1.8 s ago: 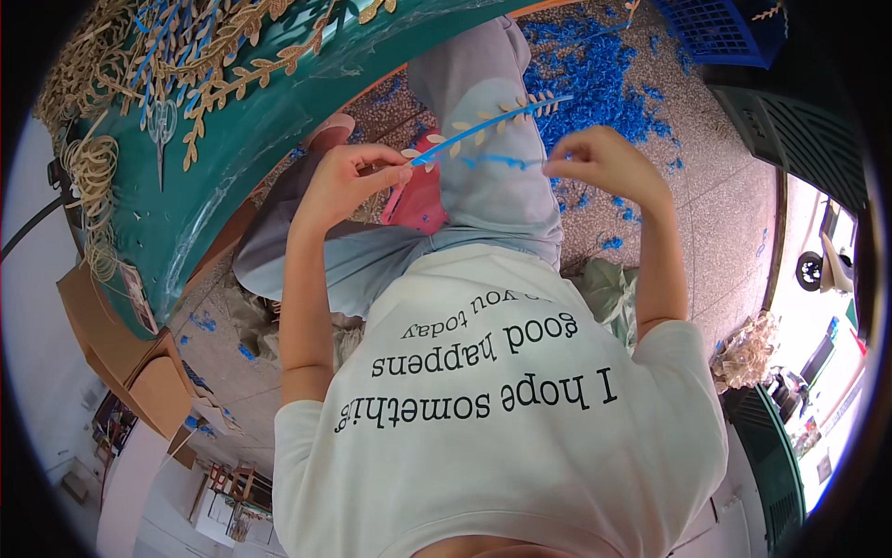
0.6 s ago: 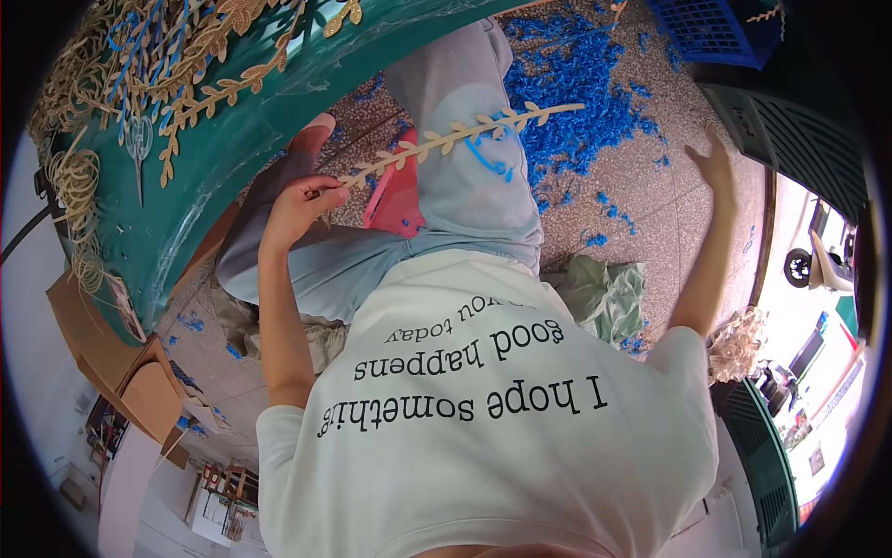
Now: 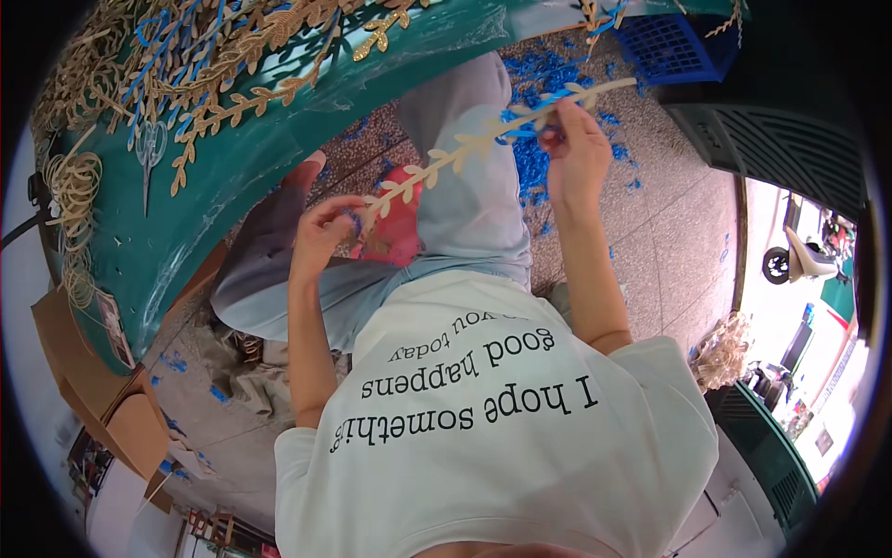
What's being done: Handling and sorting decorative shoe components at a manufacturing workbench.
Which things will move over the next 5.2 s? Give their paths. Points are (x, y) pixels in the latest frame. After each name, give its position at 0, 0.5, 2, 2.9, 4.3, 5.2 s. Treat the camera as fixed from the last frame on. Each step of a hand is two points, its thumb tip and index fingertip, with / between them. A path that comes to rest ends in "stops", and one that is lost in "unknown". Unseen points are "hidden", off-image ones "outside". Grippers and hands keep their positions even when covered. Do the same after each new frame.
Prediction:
gold leaf-shaped trim strip: (481, 141) (419, 158) (363, 170) (409, 195) hidden (277, 201)
left hand: (354, 220)/(359, 210) (404, 188)/(406, 175) (345, 190)/(353, 185) (394, 210)/(392, 202) (307, 155)/(320, 159) (317, 200)/(331, 198)
right hand: (569, 104)/(557, 104) (422, 112)/(422, 116) (455, 145)/(430, 108) (386, 142)/(388, 139) (358, 195)/(353, 176) (780, 121)/outside

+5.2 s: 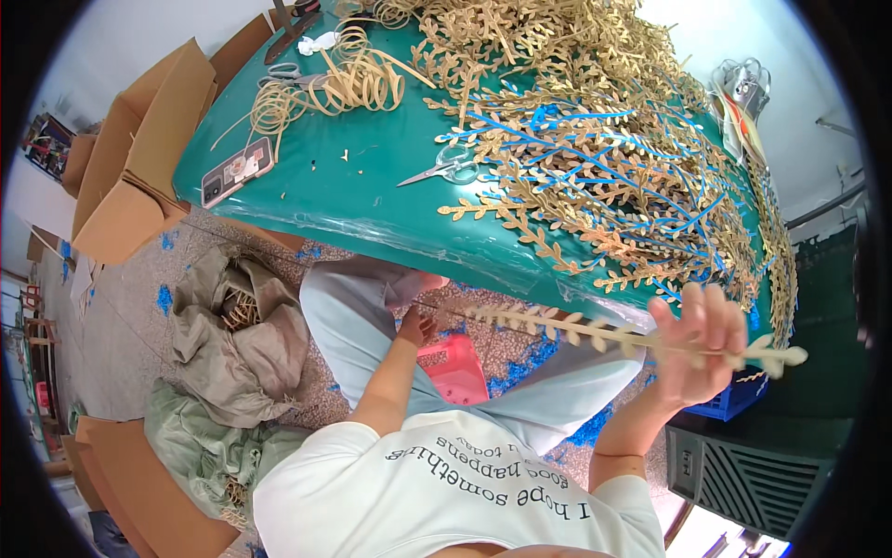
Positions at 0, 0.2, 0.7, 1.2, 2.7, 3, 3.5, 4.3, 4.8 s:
gold leaf-shaped trim strip: (613, 336) (645, 344) (574, 353) (565, 339) (594, 315) (582, 294) (540, 324) (550, 338) (541, 339)
beige spiral strip: hidden hidden hidden outside (537, 295) (535, 272) (524, 291) (546, 291) (539, 291)
beige spiral strip: hidden hidden hidden hidden (332, 118) (372, 148) stops
left hand: (419, 302)/(427, 311) (433, 319)/(430, 322) (345, 28)/(345, 28) outside (300, 126)/(296, 116) (306, 156)/(297, 136) (487, 274)/(493, 271) (519, 339)/(526, 327) (524, 306)/(528, 288)
right hand: (733, 379)/(740, 366) (734, 382)/(739, 364) (586, 366)/(586, 352) (570, 344)/(570, 336) (572, 319)/(590, 308) (553, 307)/(573, 296) (528, 327)/(541, 318) (565, 309)/(549, 320) (554, 313)/(541, 321)

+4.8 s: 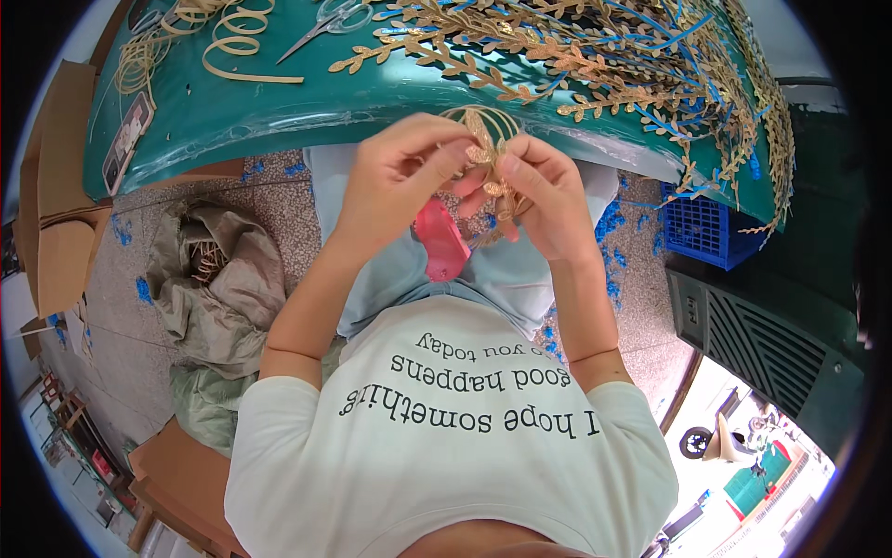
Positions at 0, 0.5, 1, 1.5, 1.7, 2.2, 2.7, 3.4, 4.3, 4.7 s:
gold leaf-shaped trim strip: (498, 193) (460, 167) hidden hidden hidden hidden hidden hidden hidden hidden
beige spiral strip: (481, 128) (491, 97) (536, 77) (433, 46) (423, 49) (420, 96) (410, 87) (381, 102) (397, 74) (403, 144)
small clear-handled scissors: (328, 24) (328, 24) (328, 24) (332, 22) (329, 24) outside (412, 86) (399, 87) (368, 20) (349, 28)
left hand: (463, 153)/(465, 128) (440, 119)/(446, 115) (417, 137)/(415, 125) (344, 133)/(355, 125) (335, 124)/(347, 109) (322, 116)/(331, 84) (370, 121)/(370, 98) (339, 118)/(347, 97) (309, 129)/(309, 98) (327, 122)/(335, 90)
right hand: (507, 154)/(493, 169) (467, 189)/(472, 178) (484, 152)/(466, 127) (369, 6)/outside (377, 13)/(359, 2) outside (495, 133)/(467, 51) (452, 116)/(462, 80) (389, 1)/outside (540, 4)/(519, 12)

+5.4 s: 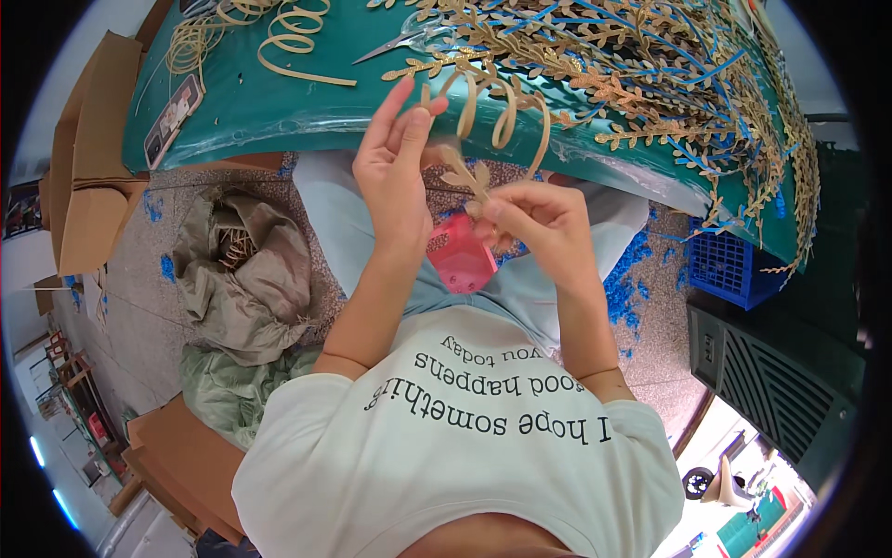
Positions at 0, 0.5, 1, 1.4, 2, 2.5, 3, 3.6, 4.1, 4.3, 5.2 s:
gold leaf-shaped trim strip: (474, 188) (453, 153) (520, 194) (537, 194) (540, 198) (486, 202) (464, 215) (469, 203) (463, 197) (464, 196) (465, 181)
beige spiral strip: (491, 112) (520, 103) (447, 193) (451, 180) (454, 180) (418, 194) (376, 251) (374, 246) (404, 240) (409, 243) (429, 247)
left hand: (407, 107)/(400, 82) (436, 134)/(417, 100) (453, 145)/(459, 129) (470, 129)/(468, 113) (472, 136)/(470, 110) (427, 147)/(431, 131) (409, 179)/(407, 184) (399, 168)/(396, 173) (408, 165)/(398, 168) (407, 168)/(398, 168) (436, 176)/(446, 166)
right hand: (496, 208)/(485, 202) (463, 170)/(455, 160) (519, 144)/(508, 186) (542, 126)/(550, 175) (539, 138)/(555, 184) (503, 161)/(472, 181) (467, 210)/(448, 206) (470, 173)/(457, 205) (477, 184)/(467, 194) (479, 184)/(468, 192) (467, 181)/(466, 188)

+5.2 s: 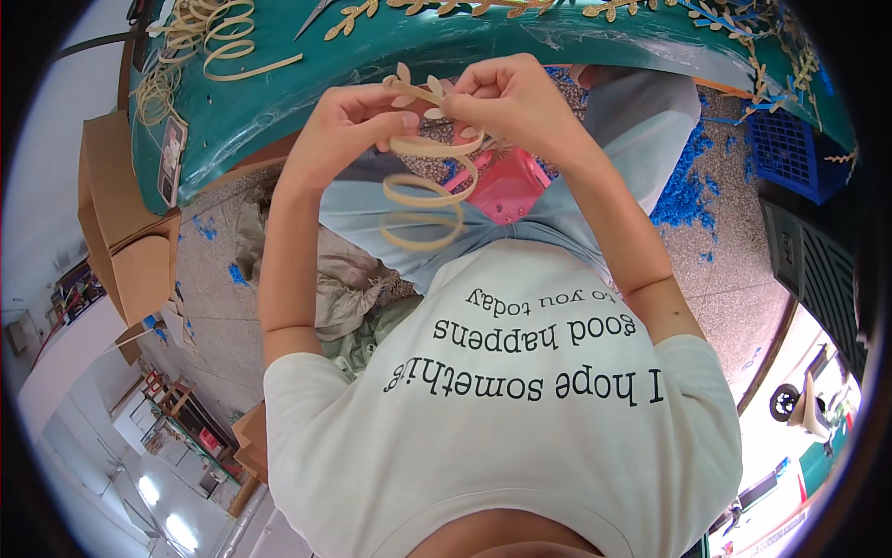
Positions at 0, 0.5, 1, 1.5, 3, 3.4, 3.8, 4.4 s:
gold leaf-shaped trim strip: (446, 106) (420, 92) (425, 90) (438, 91) (360, 57) (388, 53) (426, 63) (377, 37)
beige spiral strip: (429, 188) (358, 167) (384, 156) (415, 186) (338, 150) (368, 144) (399, 147) (344, 146)
left hand: (410, 112)/(422, 98) (345, 64)/(349, 59) (348, 70)/(335, 63) (385, 97)/(378, 58) (296, 63)/(296, 58) (327, 64)/(315, 51) (319, 72)/(325, 40) (332, 46)/(342, 39)
right hand: (447, 106)/(452, 113) (450, 65)/(427, 117) (450, 71)/(433, 108) (443, 110)/(439, 119) (404, 40)/(396, 84) (416, 60)/(412, 87) (418, 72)/(418, 85) (447, 26)/(427, 89)

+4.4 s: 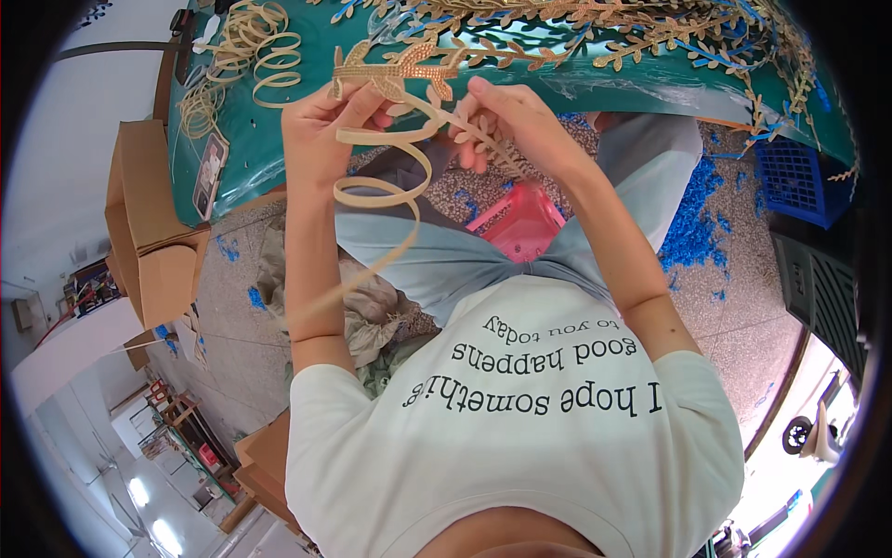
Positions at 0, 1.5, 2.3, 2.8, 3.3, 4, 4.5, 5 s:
gold leaf-shaped trim strip: (415, 84) (506, 98) (545, 175) (461, 95) (416, 101) (394, 75) (421, 77) (459, 91)
beige spiral strip: (383, 179) (474, 176) (466, 227) (431, 193) (397, 191) (387, 173) (416, 172) (452, 170)
left hand: (377, 89)/(385, 83) (448, 98)/(430, 104) (491, 122)/(495, 127) (416, 105)/(423, 106) (392, 106)/(400, 106) (361, 81)/(392, 75) (383, 88)/(399, 84) (412, 95)/(410, 80)
right hand: (476, 78)/(457, 133) (514, 138)/(517, 158) (553, 204)/(534, 191) (529, 107)/(510, 154) (520, 89)/(508, 131) (524, 73)/(515, 117) (541, 71)/(528, 115) (540, 89)/(526, 123)

